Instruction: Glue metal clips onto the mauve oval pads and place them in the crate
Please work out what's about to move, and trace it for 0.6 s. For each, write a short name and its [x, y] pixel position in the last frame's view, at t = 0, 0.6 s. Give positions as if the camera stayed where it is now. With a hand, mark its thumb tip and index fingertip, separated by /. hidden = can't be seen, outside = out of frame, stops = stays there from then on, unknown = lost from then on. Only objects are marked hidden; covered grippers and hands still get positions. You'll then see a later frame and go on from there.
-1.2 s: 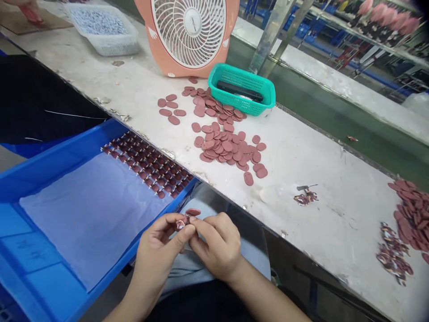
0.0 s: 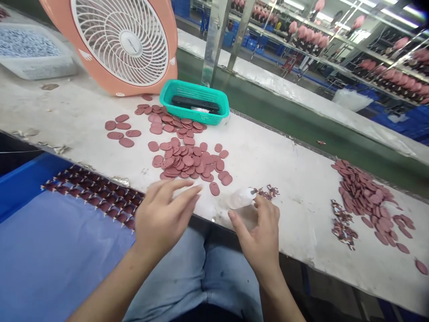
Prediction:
white glue bottle with needle tip: [240, 199] [255, 216]
mauve oval pad: [214, 189] [207, 199]
left hand: [192, 199]/[199, 189] [209, 196]/[206, 195]
right hand: [232, 212]/[250, 190] [241, 222]/[245, 210]

